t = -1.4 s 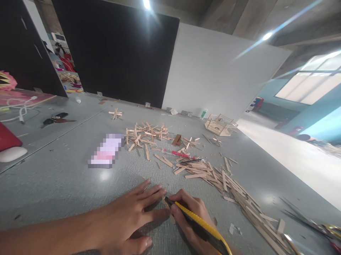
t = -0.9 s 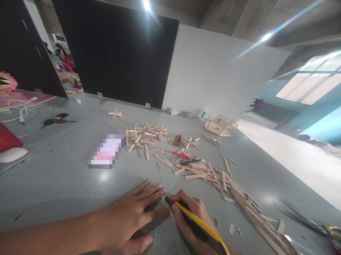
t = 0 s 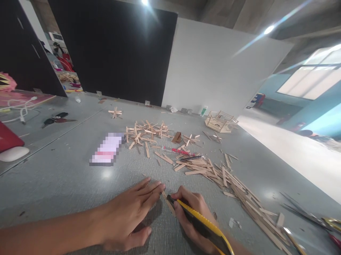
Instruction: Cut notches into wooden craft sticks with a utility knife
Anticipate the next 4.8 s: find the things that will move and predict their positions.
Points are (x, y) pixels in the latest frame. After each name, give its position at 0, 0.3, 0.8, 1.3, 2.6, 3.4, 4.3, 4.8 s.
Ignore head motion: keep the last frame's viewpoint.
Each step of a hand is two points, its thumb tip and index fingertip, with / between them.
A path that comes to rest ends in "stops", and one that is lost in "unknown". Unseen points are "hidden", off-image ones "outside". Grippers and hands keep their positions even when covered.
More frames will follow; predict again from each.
yellow and black utility knife: (204, 223) (207, 224) (199, 220) (201, 224) (202, 218) (200, 220) (197, 220) (202, 221)
left hand: (142, 230)/(169, 189) (142, 229)/(168, 194) (143, 230)/(167, 200) stops

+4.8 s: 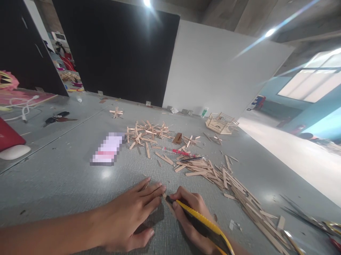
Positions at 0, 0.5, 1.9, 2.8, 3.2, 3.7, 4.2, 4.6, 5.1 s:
yellow and black utility knife: (202, 223) (207, 224) (200, 228) (210, 226) (210, 223) (208, 222) (206, 219) stops
wooden craft stick with a rectangular notch mark: (170, 206) (170, 207) (168, 204) (165, 206) (158, 206) (160, 225) (164, 222) (165, 223) (164, 230)
left hand: (146, 231)/(167, 202) (148, 232)/(169, 199) (146, 231)/(168, 200) (149, 203)/(158, 205) (144, 204)/(142, 213) (143, 225)/(145, 228) (151, 226)/(152, 225) (145, 230)/(149, 226) (148, 227)/(153, 231)
right hand: (174, 201)/(173, 207) (176, 203)/(177, 212) (174, 207)/(173, 210) (179, 201)/(177, 205) (185, 198)/(182, 198) (184, 197)/(182, 197) (184, 197)/(181, 198) (183, 199)/(181, 198) (183, 200)/(180, 202)

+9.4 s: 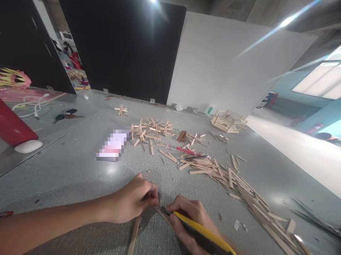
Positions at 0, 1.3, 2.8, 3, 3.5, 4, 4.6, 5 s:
right hand: (173, 218)/(170, 219) (171, 218)/(165, 213) (173, 219)/(170, 220) (174, 221)/(170, 219) (171, 218)/(166, 214) (167, 218)/(166, 215) (173, 217)/(170, 218) (173, 219)/(171, 220)

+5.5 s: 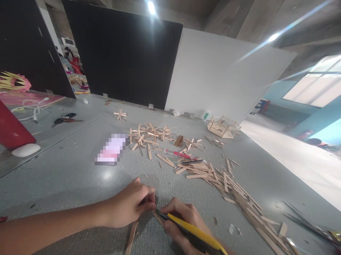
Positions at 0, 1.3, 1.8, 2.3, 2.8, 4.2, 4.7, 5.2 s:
yellow and black utility knife: (192, 232) (192, 233) (195, 235) (193, 235) (160, 225) (159, 223) stops
wooden craft stick with a rectangular notch mark: (159, 219) (160, 219) (160, 219) (158, 218) (159, 194) (161, 196) (161, 195) (162, 198)
left hand: (154, 204)/(149, 211) (155, 204)/(150, 211) (154, 204)/(149, 211) (154, 204)/(147, 210) (148, 196)/(152, 193) (147, 192)/(153, 189) (150, 192)/(153, 197) (147, 195)/(154, 199)
right hand: (165, 224)/(163, 218) (168, 222)/(165, 219) (171, 224)/(167, 220) (168, 228)/(167, 224) (166, 243)/(163, 240) (167, 243)/(161, 236) unknown

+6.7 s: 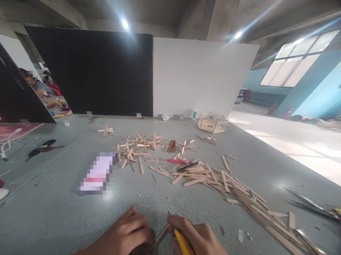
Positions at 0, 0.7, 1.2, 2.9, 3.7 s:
yellow and black utility knife: hidden (184, 252) (197, 250) (214, 250) (209, 241)
wooden craft stick with a rectangular notch mark: (160, 237) (162, 236) (163, 226) (161, 217) (166, 227)
left hand: (146, 248)/(152, 252) (143, 254)/outside outside outside/(168, 238) outside/(175, 240)

